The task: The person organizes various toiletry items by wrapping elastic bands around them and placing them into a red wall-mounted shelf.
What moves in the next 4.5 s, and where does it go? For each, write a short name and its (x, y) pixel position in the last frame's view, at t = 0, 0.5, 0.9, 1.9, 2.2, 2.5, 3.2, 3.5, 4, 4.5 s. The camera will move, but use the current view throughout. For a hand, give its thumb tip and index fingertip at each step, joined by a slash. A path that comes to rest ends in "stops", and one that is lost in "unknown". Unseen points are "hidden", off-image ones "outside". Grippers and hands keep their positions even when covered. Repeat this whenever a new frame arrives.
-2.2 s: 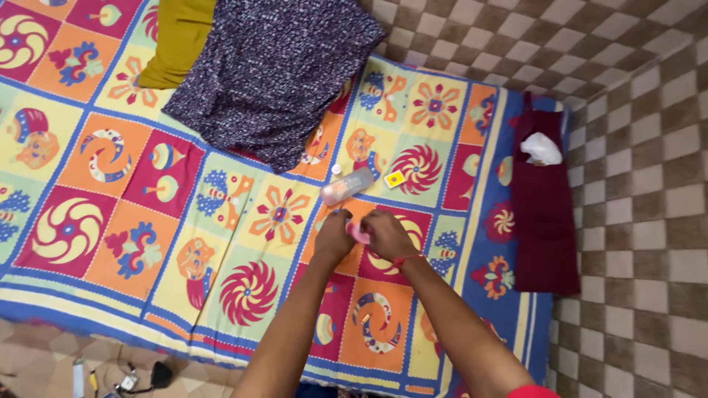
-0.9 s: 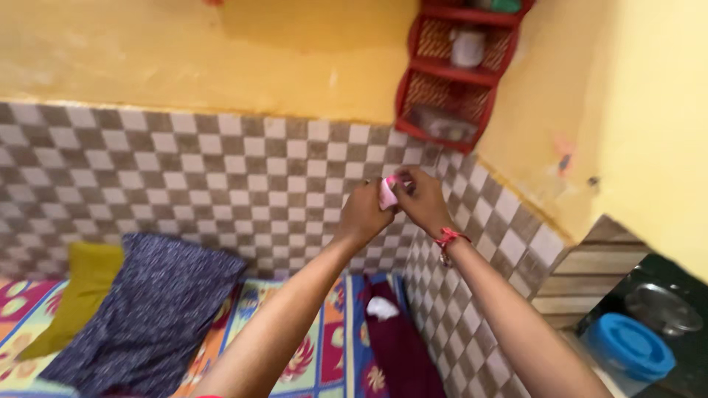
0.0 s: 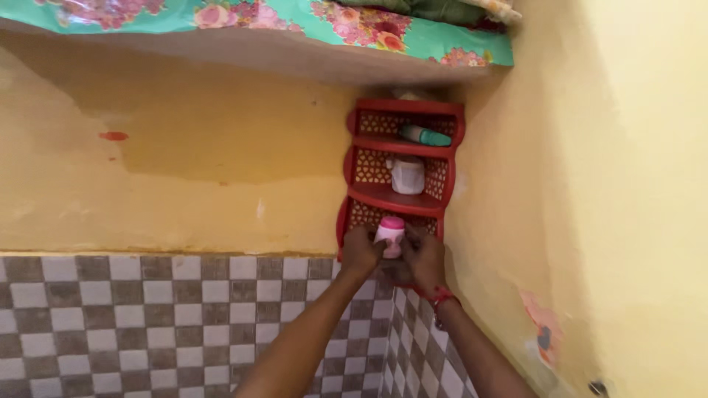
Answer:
small pink bottle: (389, 237) (393, 226) (395, 228) (395, 232) (381, 222) stops
left hand: (390, 240)/(380, 235) (384, 233)/(377, 224) (380, 234)/(379, 231) (365, 238)/(369, 225) (325, 325)/(333, 316) outside outside outside outside outside
right hand: (402, 237)/(404, 225) (403, 245)/(397, 232) (396, 251)/(394, 242) (398, 251)/(394, 243) (366, 333)/(356, 322) outside outside outside outside outside

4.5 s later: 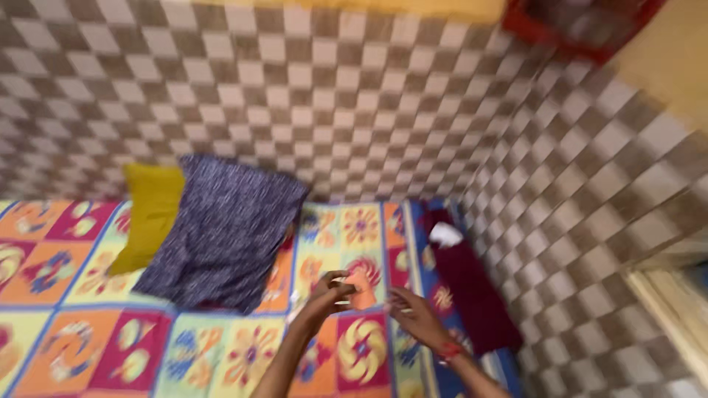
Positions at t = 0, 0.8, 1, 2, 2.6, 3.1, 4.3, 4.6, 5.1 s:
small orange container: (360, 291) outside outside outside outside stops
clear plastic bottle: (296, 299) (296, 299) (296, 299) (296, 299) (296, 299) (296, 299) (292, 304) (287, 301) (345, 284)
left hand: (347, 290)/(344, 279) (612, 23)/(580, 4) outside outside (551, 62)/(560, 39) (375, 257)/(381, 250) (284, 326)/(275, 311) (288, 311)/(282, 318) (323, 296)/(327, 288)
right hand: (389, 318)/(384, 299) (602, 49)/(634, 12) (611, 38)/outside (630, 14)/outside (572, 45)/(556, 49) (368, 260)/(363, 247) (325, 331)/(318, 329) (343, 334)/(337, 331) (367, 285)/(367, 269)

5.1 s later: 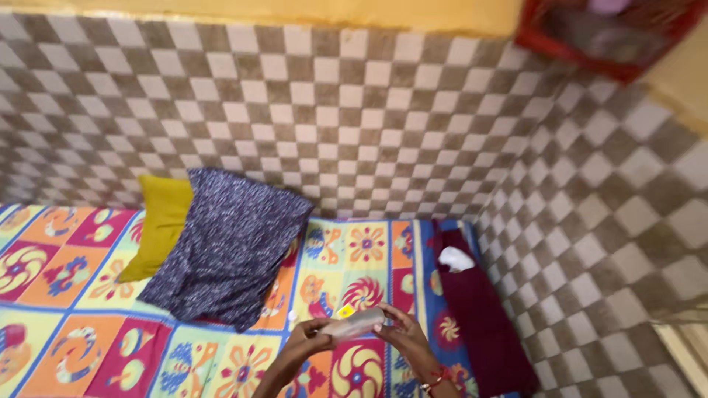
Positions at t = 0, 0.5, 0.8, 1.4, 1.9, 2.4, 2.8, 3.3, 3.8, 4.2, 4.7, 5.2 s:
clear plastic bottle: (354, 324) (519, 231) outside outside outside outside outside stops
tiny white dropper bottle: (292, 316) (292, 316) (292, 316) (292, 316) (292, 316) (292, 316) (292, 316) (292, 316) (292, 316) (292, 316) (293, 319) (318, 306)
left hand: (329, 338)/(335, 326) (464, 217)/(450, 199) (649, 120)/(627, 68) (681, 0)/outside outside outside (631, 38)/(636, 14) (377, 241)/(385, 232) (281, 363)/(281, 360) (278, 342)/(277, 339) (300, 328)/(293, 317) (323, 313)/(317, 308)
right hand: (376, 329)/(378, 307) (512, 270)/(521, 239) (668, 148)/(700, 123) outside outside outside outside (435, 204)/(429, 205) outside (320, 361)/(314, 349) (307, 343)/(291, 321) (326, 313)/(321, 305)

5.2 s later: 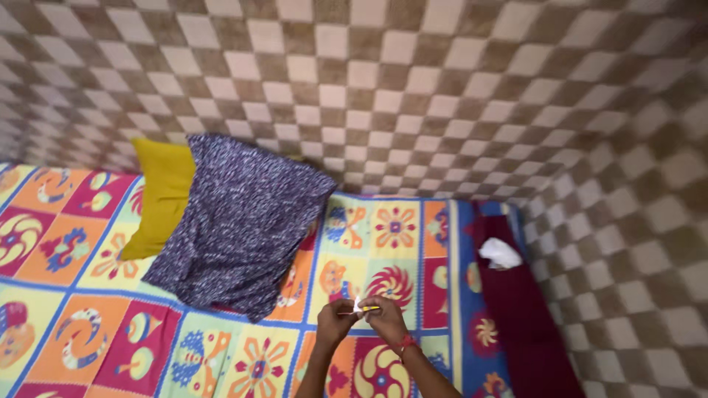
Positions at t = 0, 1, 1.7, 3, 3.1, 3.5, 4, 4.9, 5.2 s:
tiny white dropper bottle: (357, 305) outside outside outside stops
yellow matchbox: (372, 308) (372, 308) (372, 308) (372, 308) (372, 308) (372, 308) (374, 280) (418, 245) (542, 180)
left hand: (362, 312)/(355, 304) outside outside (611, 332)/(599, 316) (515, 306)/(513, 297) (358, 307)/(359, 305) (358, 271)/(358, 283) (406, 234)/(399, 239) (521, 177)/(517, 172)
right hand: (366, 314)/(360, 304) outside outside (459, 271)/(458, 267) (443, 291)/(438, 282) (432, 328)/(423, 312) (388, 305)/(379, 276) (419, 240)/(420, 242) (538, 183)/(542, 178)

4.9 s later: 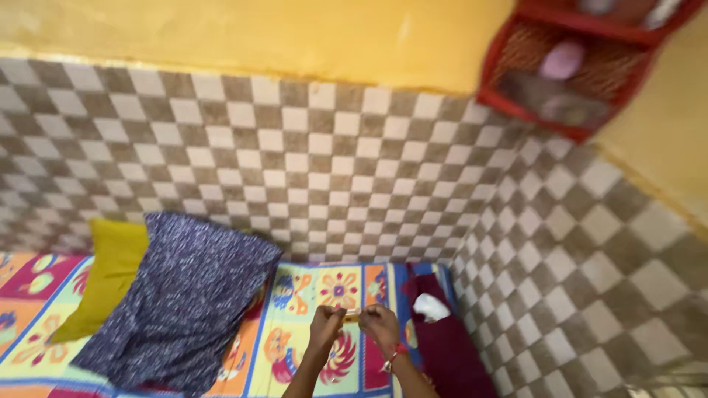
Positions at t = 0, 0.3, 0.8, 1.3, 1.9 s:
yellow matchbox: (353, 313) (442, 243) (670, 99) (624, 93) (618, 88)
left hand: (343, 303)/(338, 308) (428, 241)/(425, 237) (645, 100)/(647, 90) (592, 90)/(592, 85) (390, 264)/(390, 267)
right hand: (355, 308)/(357, 310) (445, 245)/(448, 241) (656, 119)/(660, 106) (637, 107)/(635, 96) (496, 294)/(494, 286)

